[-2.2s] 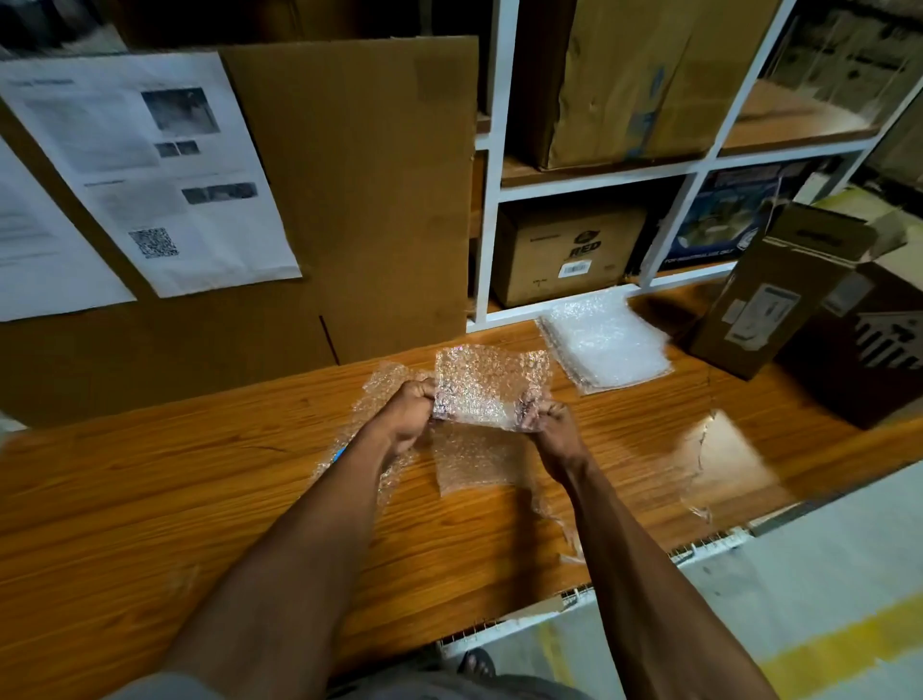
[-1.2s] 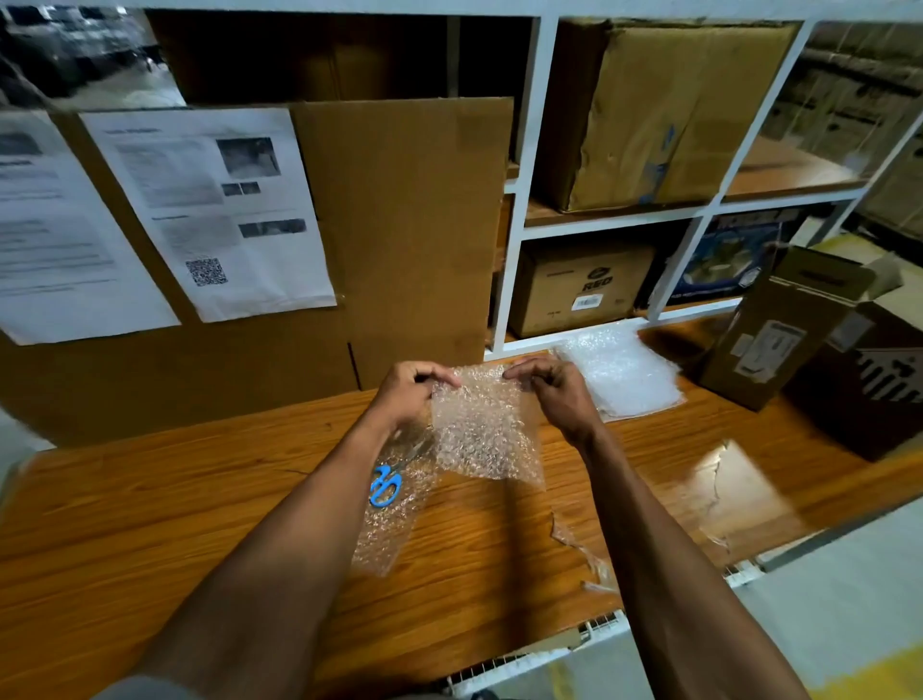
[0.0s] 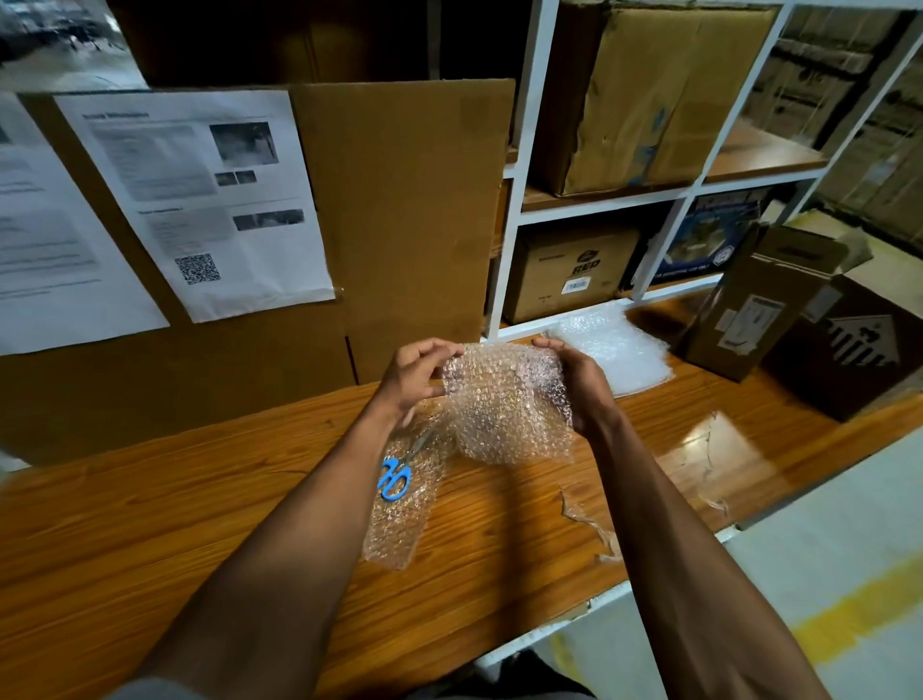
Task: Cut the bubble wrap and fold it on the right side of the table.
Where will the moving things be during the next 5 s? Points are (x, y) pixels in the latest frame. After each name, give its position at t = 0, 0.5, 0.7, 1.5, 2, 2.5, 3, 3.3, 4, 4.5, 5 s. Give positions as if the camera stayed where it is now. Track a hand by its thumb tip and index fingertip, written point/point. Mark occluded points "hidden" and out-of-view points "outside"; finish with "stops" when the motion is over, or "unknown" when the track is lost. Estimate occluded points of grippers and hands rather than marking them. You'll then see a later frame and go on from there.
clear bubble wrap sheet: (506, 403) (528, 374) (565, 362) (608, 350) (602, 355) (598, 358) (611, 351) stops
clear bubble wrap strip: (408, 483) (408, 483) (408, 483) (408, 483) (408, 483) (408, 483) (408, 483) (408, 483) (412, 453) (426, 440) (437, 434)
blue-handled scissors: (402, 468) (402, 468) (402, 468) (402, 468) (402, 468) (402, 468) (402, 468) (402, 468) (408, 463) (361, 452) (345, 474)
left hand: (452, 350)/(461, 355) (506, 337)/(503, 315) (549, 335)/(527, 321) (581, 325)/(563, 322) (578, 327)/(566, 324) (587, 336)/(575, 324) (540, 368)/(533, 363) (473, 415)/(472, 405) (415, 470)/(401, 450) (370, 458)/(351, 445) (417, 406)/(420, 428)
right hand: (553, 346)/(531, 348) (570, 353)/(559, 353) (594, 336)/(584, 336) (640, 332)/(639, 327) (637, 331)/(642, 323) (609, 342)/(609, 329) (587, 361)/(584, 346) (524, 397)/(525, 395) (439, 452)/(448, 451) (463, 429)/(473, 434) (464, 424)/(456, 402)

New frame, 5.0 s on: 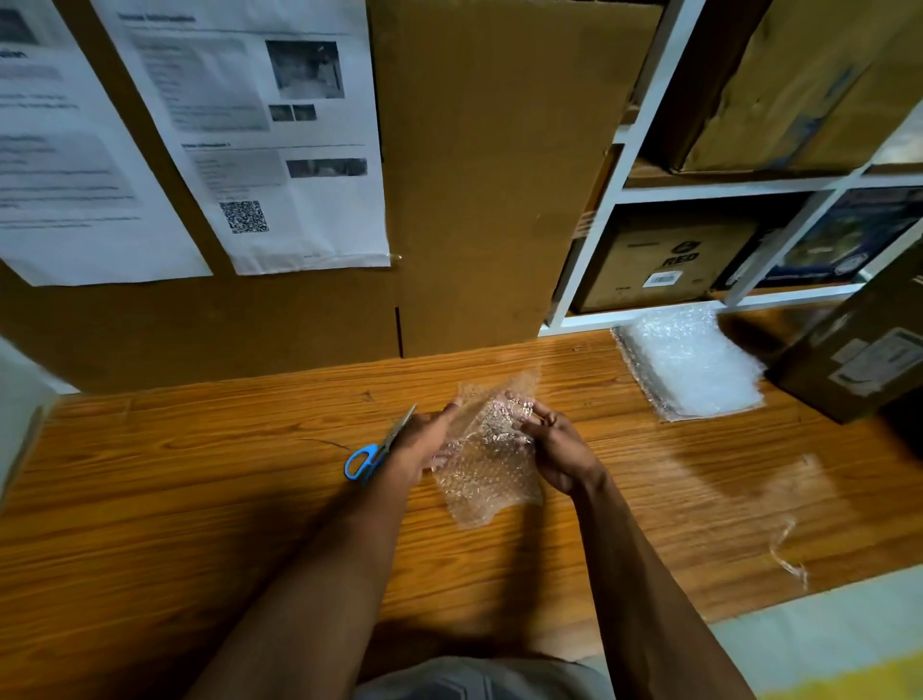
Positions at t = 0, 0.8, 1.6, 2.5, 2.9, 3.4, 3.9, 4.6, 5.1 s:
clear bubble wrap strip: (487, 452) (509, 402) (513, 393) (513, 380) (526, 379) (592, 384) (664, 366) (702, 356) (692, 359)
left hand: (465, 400)/(463, 422) (445, 421)/(448, 377) (455, 358)/(470, 346) (469, 328)/(475, 336) (505, 343)/(504, 321) (588, 351)/(544, 333) (640, 354)/(608, 334) (683, 340)/(660, 327) (685, 331)/(661, 300)
right hand: (514, 429)/(508, 402) (542, 405)/(552, 412) (555, 352)/(557, 337) (573, 335)/(552, 333) (564, 381)/(563, 377) (614, 377)/(612, 373) (698, 352)/(697, 347) (736, 323)/(736, 311) (712, 327)/(714, 298)

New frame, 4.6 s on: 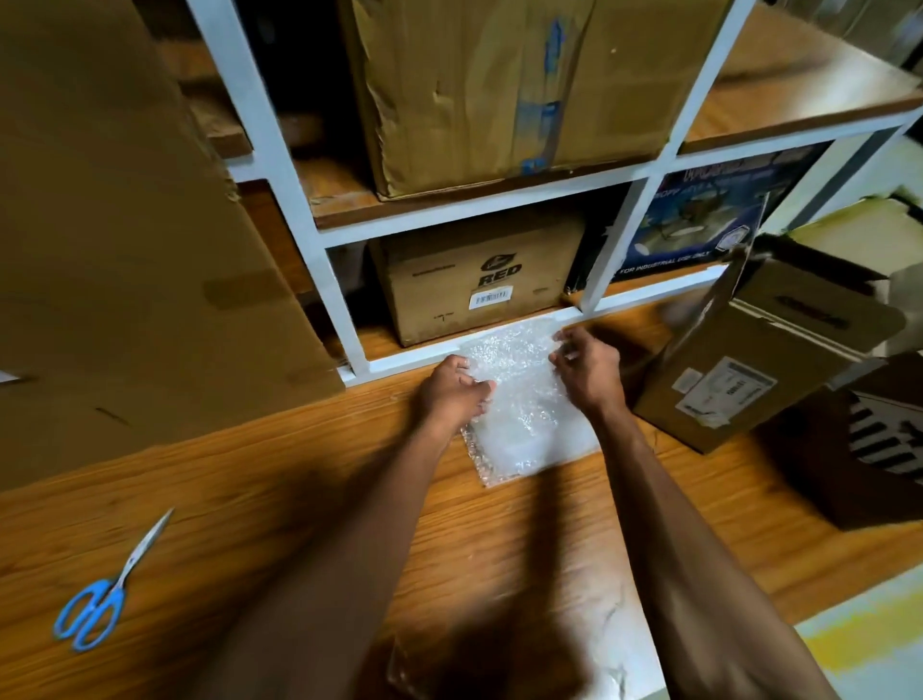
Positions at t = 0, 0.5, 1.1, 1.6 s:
left hand: (492, 386)/(471, 367) (498, 371)/(467, 335) (521, 407)/(492, 353) (526, 398)/(504, 349)
right hand: (557, 355)/(557, 339) (533, 360)/(533, 324) (520, 379)/(535, 344) (525, 375)/(536, 339)

